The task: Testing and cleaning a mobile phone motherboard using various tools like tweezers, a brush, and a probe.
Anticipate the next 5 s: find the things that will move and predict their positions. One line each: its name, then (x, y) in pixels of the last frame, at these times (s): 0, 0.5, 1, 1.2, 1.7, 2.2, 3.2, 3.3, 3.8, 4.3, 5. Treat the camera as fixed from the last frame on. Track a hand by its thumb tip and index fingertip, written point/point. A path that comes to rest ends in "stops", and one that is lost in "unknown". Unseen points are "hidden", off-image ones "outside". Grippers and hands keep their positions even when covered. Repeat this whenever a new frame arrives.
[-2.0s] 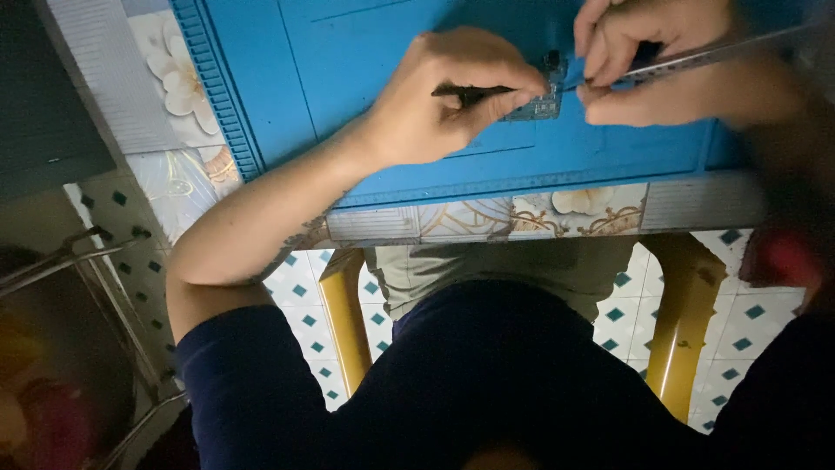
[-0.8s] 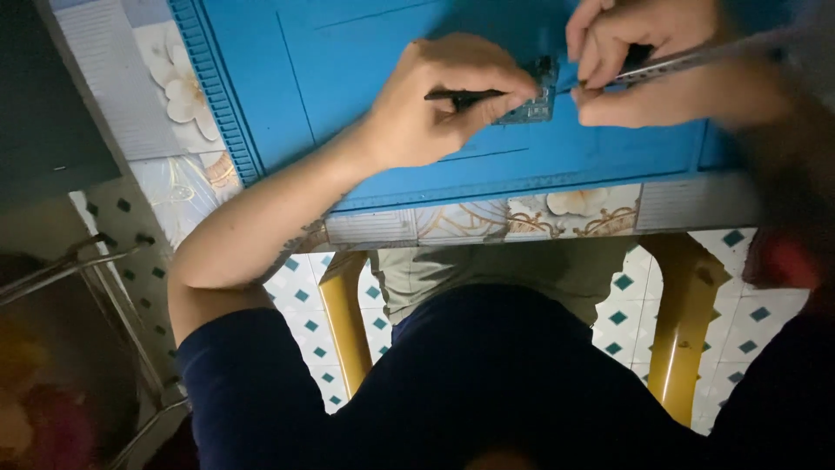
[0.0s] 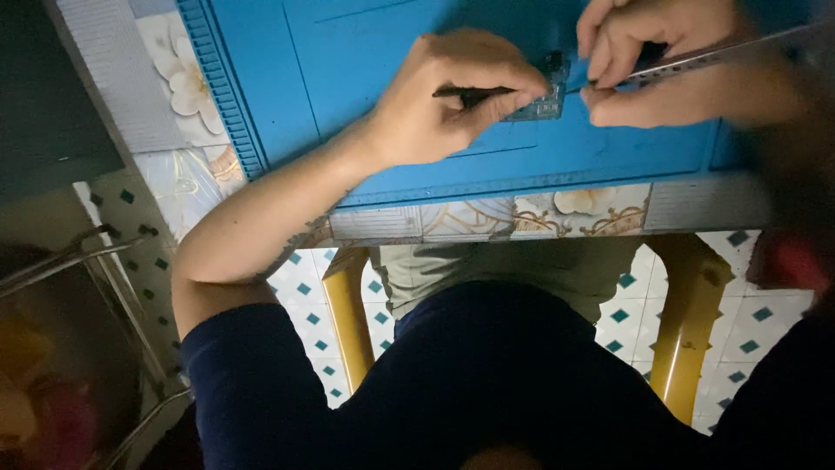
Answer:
silver perforated tweezers: (693, 61) (695, 57) (688, 63) (694, 58) (693, 50) (704, 43) (701, 44) (704, 44) (704, 42) (694, 56) (699, 52)
right hand: (576, 101)/(611, 84) (582, 97)/(613, 81) (586, 103)/(610, 84) (581, 95)/(610, 79) (581, 96)/(611, 81) (592, 92)/(617, 73) (582, 91)/(621, 73) (580, 87)/(622, 72) (587, 93)/(621, 73) (588, 99)/(620, 83) (581, 91)/(621, 78)

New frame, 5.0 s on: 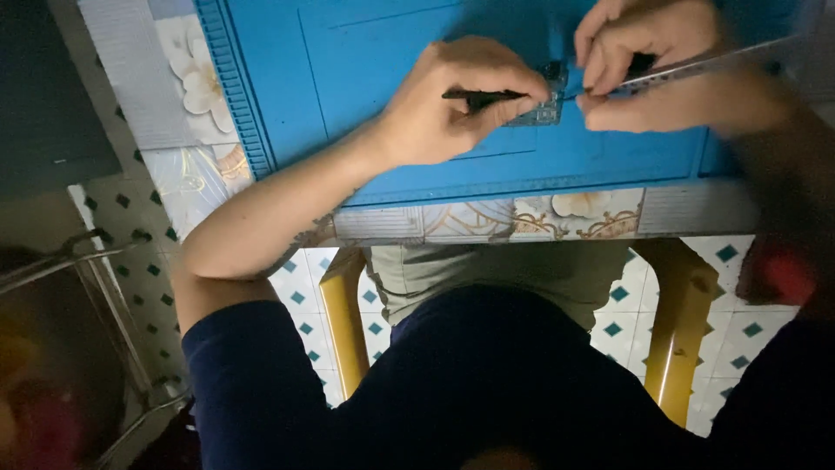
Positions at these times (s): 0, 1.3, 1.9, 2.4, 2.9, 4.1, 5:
black tweezers: (489, 95) (493, 88) (493, 96) (491, 93) (493, 97) (468, 36) (466, 84)
silver perforated tweezers: (682, 69) (705, 39) (686, 54) (694, 46) (692, 56) (667, 47) (667, 100)
left hand: (539, 106)/(548, 99) (541, 106)/(551, 98) (539, 106)/(551, 98) (540, 107)/(549, 102) (541, 118)/(549, 99) (497, 52)/(502, 41) (519, 121)/(519, 102)
right hand: (574, 104)/(610, 92) (584, 93)/(620, 75) (575, 79)/(599, 64) (579, 70)/(594, 53) (575, 76)/(593, 61) (585, 64)/(585, 52) (579, 112)/(591, 90)

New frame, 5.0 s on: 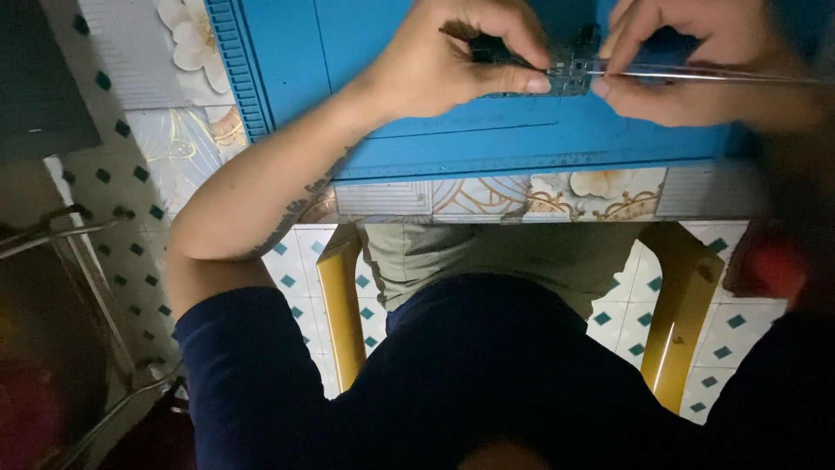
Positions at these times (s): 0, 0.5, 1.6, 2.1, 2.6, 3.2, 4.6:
green phone motherboard: (524, 65) (529, 65) (512, 84) (521, 89) (542, 77) (537, 61) (541, 59)
black tweezers: (489, 46) (488, 52) (442, 68) (456, 81) (474, 52) (482, 62) (483, 64)
silver perforated tweezers: (698, 73) (699, 76) hidden hidden (704, 70) (657, 101) (668, 108)
left hand: (544, 89)/(546, 67) (543, 88)/(542, 71) (494, 111)/(499, 96) (508, 137)/(513, 121) (534, 73)/(539, 65) (538, 68)/(551, 58) (543, 67)/(553, 58)

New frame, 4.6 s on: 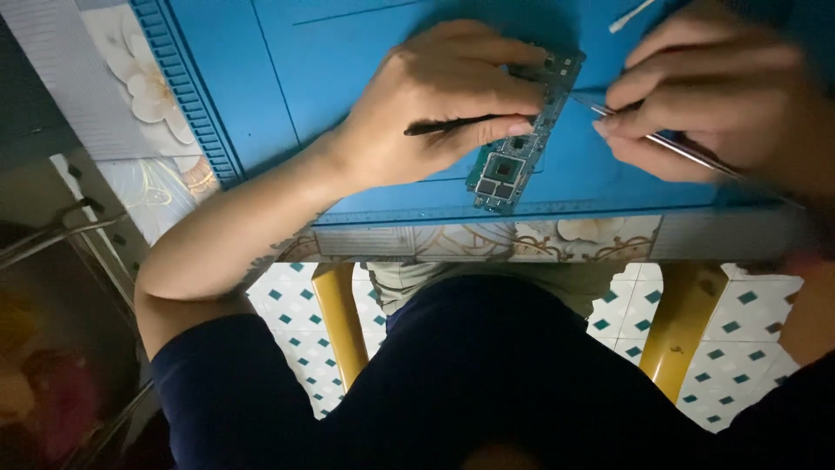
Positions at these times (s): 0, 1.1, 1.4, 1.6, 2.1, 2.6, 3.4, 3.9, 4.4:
black tweezers: (463, 123) (463, 119) (461, 121) (461, 122) (461, 121) (461, 123) (465, 123) (412, 48) (415, 54)
silver perforated tweezers: (678, 149) (674, 132) (662, 137) (662, 139) (648, 151) (651, 156) (703, 99) (716, 108) (706, 102)
left hand: (530, 131)/(543, 114) (526, 132)/(542, 114) (525, 132)/(538, 114) (527, 132)/(540, 113) (529, 133)/(543, 113) (531, 131)/(543, 114) (526, 135)/(539, 116) (482, 45)/(493, 15) (492, 50)/(501, 17)
right hand: (593, 130)/(615, 122) (599, 134)/(618, 120) (598, 142)/(609, 123) (596, 137)/(608, 123) (600, 138)/(606, 131) (581, 129)/(610, 138) (601, 99)/(627, 95) (646, 91)/(652, 102) (650, 78)/(650, 54)

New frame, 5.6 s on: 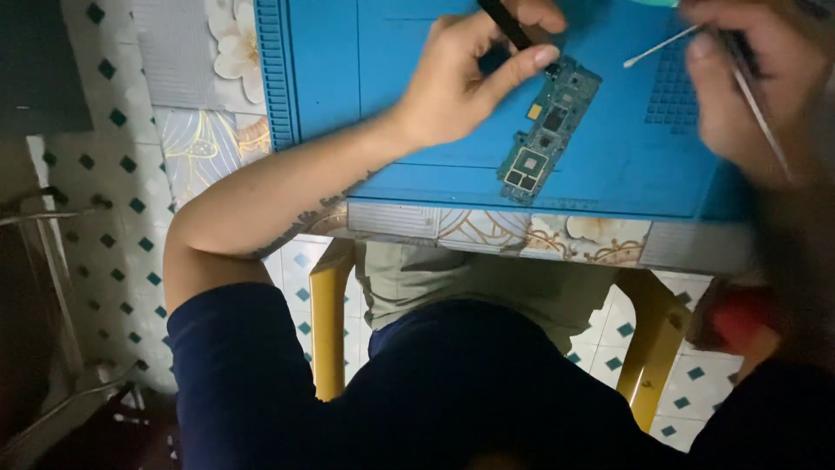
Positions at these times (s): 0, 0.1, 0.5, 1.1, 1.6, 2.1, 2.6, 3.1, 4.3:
black tweezers: (508, 23) (518, 30) (515, 29) (505, 39) (505, 42) (505, 42) stops
silver perforated tweezers: (753, 102) (769, 100) (786, 101) (784, 98) (784, 99) (783, 83) (762, 112) (750, 111) (747, 110)
left hand: (547, 56)/(558, 26) (550, 56)/(559, 31) (550, 58)/(558, 33) (549, 57)/(556, 35) (549, 55)/(556, 44) (548, 54)/(552, 48) (548, 50)/(555, 42) (552, 61)/(556, 40) (551, 65)/(553, 46)
right hand: (693, 42)/(687, 21) (712, 51)/(697, 38) (748, 60)/(719, 48) (756, 52)/(720, 46) (737, 73)/(709, 53) (761, 96)/(716, 75) (696, 62)/(681, 56) (679, 67)/(672, 56) (672, 72)/(665, 60)

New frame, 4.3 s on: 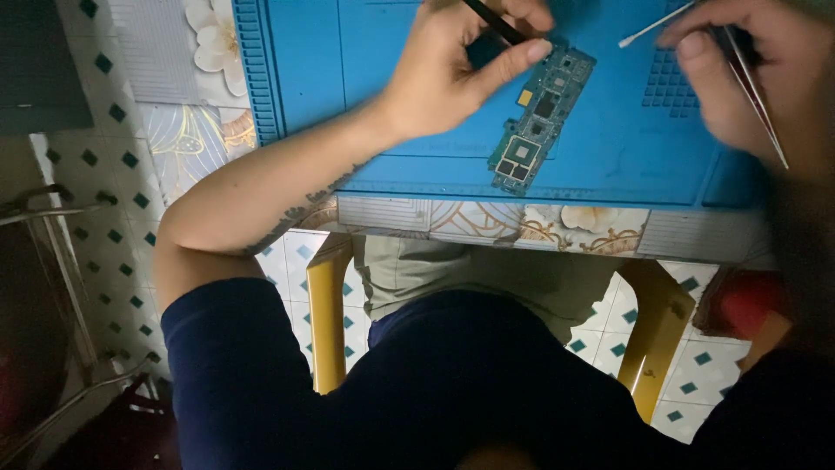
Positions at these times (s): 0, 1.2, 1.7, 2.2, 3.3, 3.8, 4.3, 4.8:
black tweezers: (494, 20) hidden (472, 82) (477, 83) (486, 110) (488, 131) stops
silver perforated tweezers: (753, 91) hidden (651, 147) (648, 153) (638, 153) (640, 164) stops

